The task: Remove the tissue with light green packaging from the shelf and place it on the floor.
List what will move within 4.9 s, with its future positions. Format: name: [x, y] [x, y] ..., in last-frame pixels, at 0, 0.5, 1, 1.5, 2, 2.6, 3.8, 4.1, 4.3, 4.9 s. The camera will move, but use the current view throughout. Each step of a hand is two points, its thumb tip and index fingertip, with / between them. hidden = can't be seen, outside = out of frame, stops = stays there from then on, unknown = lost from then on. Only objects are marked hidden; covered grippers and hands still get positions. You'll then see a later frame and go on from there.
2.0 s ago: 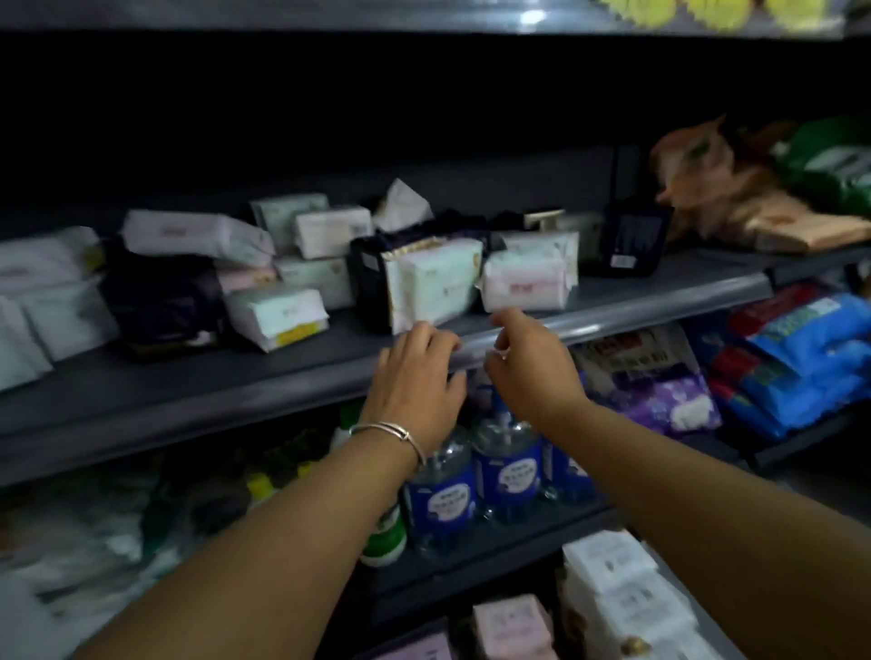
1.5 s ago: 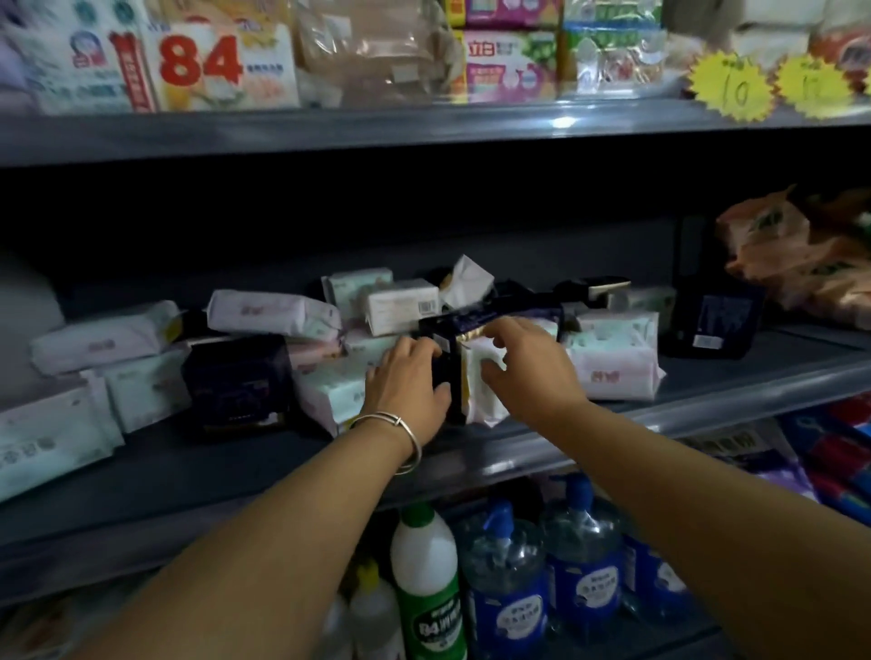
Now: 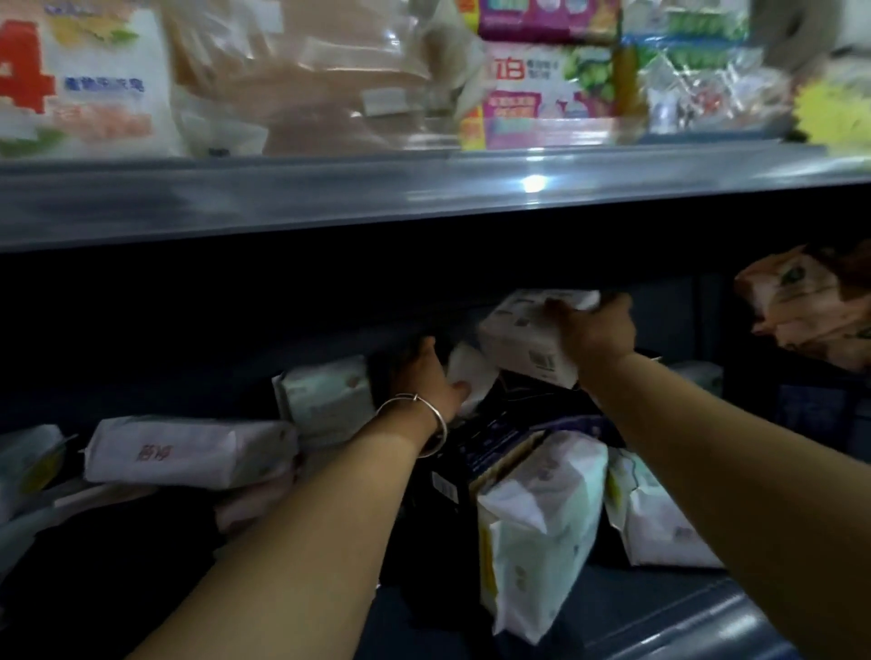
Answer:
white tissue pack: [533, 335] [548, 352] [549, 347] [834, 547] outside outside outside stops
white tissue pack: [470, 374] [481, 371] [458, 350] [557, 463] outside outside outside stops
left hand: [469, 386]/[431, 336] [492, 381]/[470, 344] [474, 379]/[444, 334] [613, 545]/[531, 435] outside outside outside [640, 583]/[608, 530] [619, 502]/[584, 446] [649, 472]/[621, 407]
right hand: [551, 297]/[597, 297] [550, 331]/[596, 322] [549, 339]/[595, 313] [842, 563]/[836, 460] outside outside outside [721, 597]/[683, 515] [676, 531]/[679, 430] [681, 551]/[664, 452]

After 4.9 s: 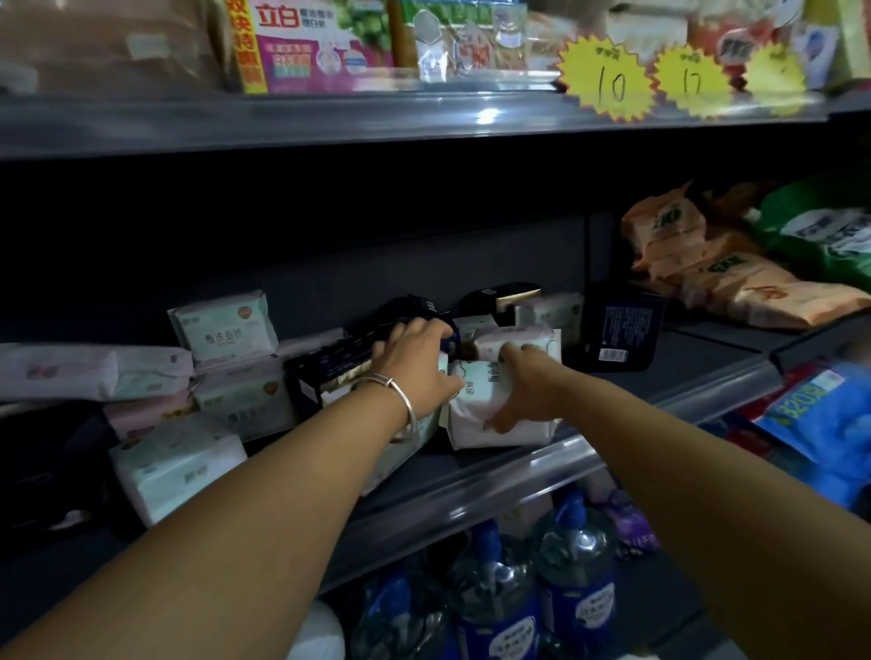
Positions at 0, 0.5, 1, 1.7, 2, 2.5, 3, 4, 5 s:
light green and pink tissue pack: [495, 404] [600, 353] [589, 371] [574, 432] outside outside outside outside hidden
light green and pink tissue pack: [517, 342] [522, 359] [525, 356] [482, 375] [373, 642] outside outside outside outside
left hand: [462, 371]/[452, 323] [512, 362]/[499, 301] [531, 373]/[506, 327] [494, 416]/[430, 327] outside/[288, 565] outside outside outside outside
right hand: [489, 430]/[498, 361] [591, 366]/[623, 312] [583, 381]/[597, 332] [587, 474]/[598, 360] outside/[524, 615] outside outside outside outside

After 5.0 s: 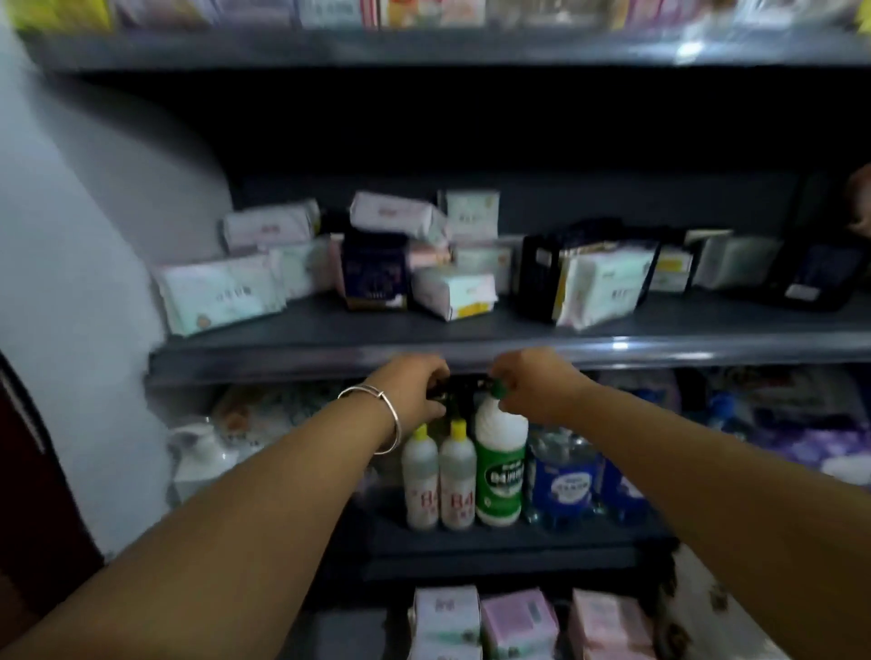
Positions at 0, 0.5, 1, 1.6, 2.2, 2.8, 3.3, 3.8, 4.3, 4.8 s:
light green and pink tissue pack: [455, 291] [455, 291] [446, 293] [466, 294] [470, 282] [518, 386] [526, 592] [524, 602] [515, 612] [529, 593]
light green and pink tissue pack: [470, 215] [470, 215] [470, 215] [480, 216] [504, 196] [489, 270] [456, 544] [461, 592] [453, 608] [454, 608]
left hand: [445, 407]/[447, 371] [441, 303]/[442, 274] [461, 240]/[467, 207] [474, 221]/[470, 178] [490, 208]/[492, 172] [482, 306]/[471, 231] [449, 575]/[449, 503] [451, 618]/[458, 556] [443, 639]/[457, 563] [508, 575]/[506, 517]
right hand: [504, 397]/[489, 370] [465, 304]/[490, 275] [435, 293]/[470, 267] [458, 294]/[477, 263] [468, 291]/[486, 252] [535, 410]/[552, 341] [533, 610]/[539, 539] [534, 631]/[521, 552] [542, 636]/[514, 571] [559, 560]/[554, 529]

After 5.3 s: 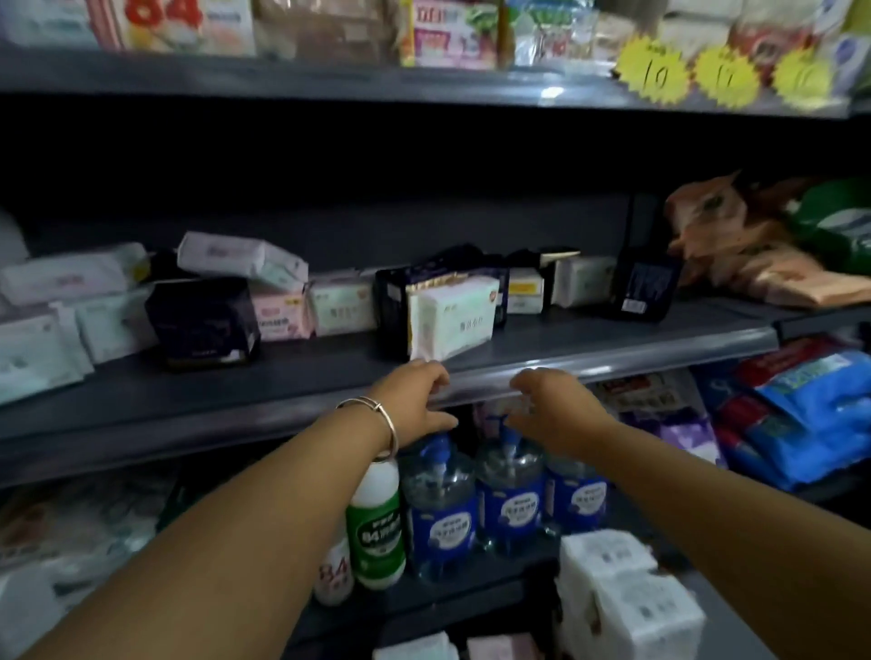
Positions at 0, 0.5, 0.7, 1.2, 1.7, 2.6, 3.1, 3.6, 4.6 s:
light green and pink tissue pack: [524, 290] [524, 290] [524, 290] [524, 290] [537, 279] [543, 279] [567, 272] [478, 436] outside
light green and pink tissue pack: [584, 280] [584, 280] [584, 280] [584, 280] [585, 278] [592, 252] [621, 265] [562, 431] outside
left hand: [457, 420]/[448, 382] [470, 315]/[457, 278] [502, 308]/[489, 272] [563, 308]/[543, 273] [556, 285]/[524, 261] [570, 282]/[543, 260] [578, 284]/[551, 249] [486, 433]/[457, 383] outside
right hand: [506, 414]/[509, 382] [511, 332]/[510, 290] [544, 322]/[545, 283] [583, 325]/[587, 301] [574, 286]/[567, 247] [572, 279]/[555, 256] [601, 280]/[581, 256] [562, 450]/[521, 402] outside/[386, 643]

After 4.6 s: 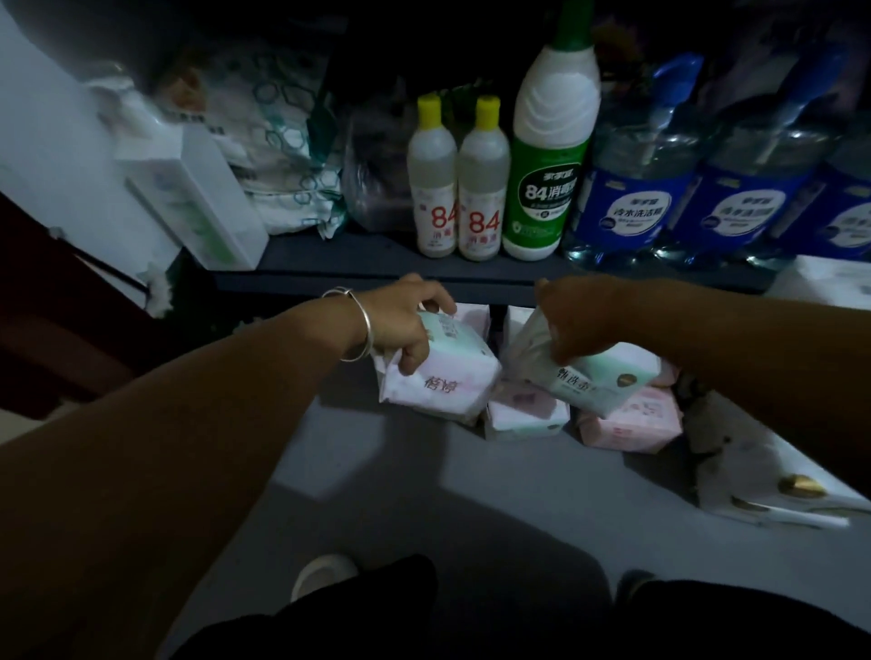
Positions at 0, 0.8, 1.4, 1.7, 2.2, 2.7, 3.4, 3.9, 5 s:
light green and pink tissue pack: [440, 367] [445, 438] [434, 451] stops
light green and pink tissue pack: [582, 365] [496, 398] [434, 399] [424, 399] [433, 402] stops
left hand: [410, 366]/[455, 316] [422, 458]/[433, 402] [395, 405]/[396, 378] [379, 397]/[390, 367] [383, 329]/[396, 300] outside outside outside outside
right hand: [551, 359]/[537, 294] [474, 403]/[464, 359] [415, 411]/[407, 362] [410, 415]/[397, 364] [424, 352]/[428, 310] outside outside outside outside

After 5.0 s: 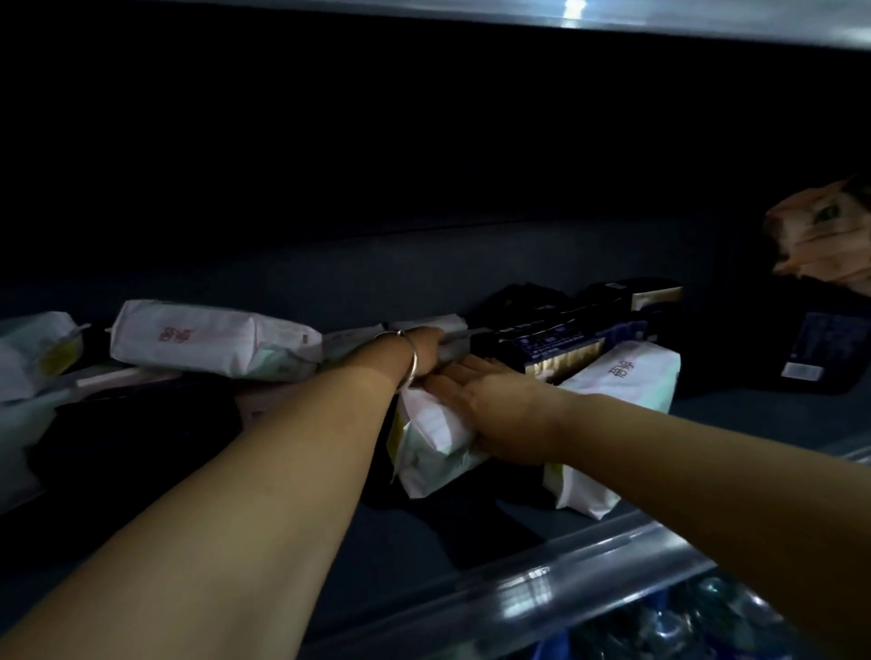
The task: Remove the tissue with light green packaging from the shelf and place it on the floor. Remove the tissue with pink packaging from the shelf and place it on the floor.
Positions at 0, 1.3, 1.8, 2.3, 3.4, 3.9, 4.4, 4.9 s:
light green and pink tissue pack: [435, 438] outside outside outside outside outside outside hidden
light green and pink tissue pack: [433, 340] outside hidden outside outside outside outside hidden
left hand: [449, 347]/[445, 342] outside/[281, 548] outside outside outside outside outside outside
right hand: [462, 437]/[409, 372] outside outside outside outside outside outside outside/[655, 629]

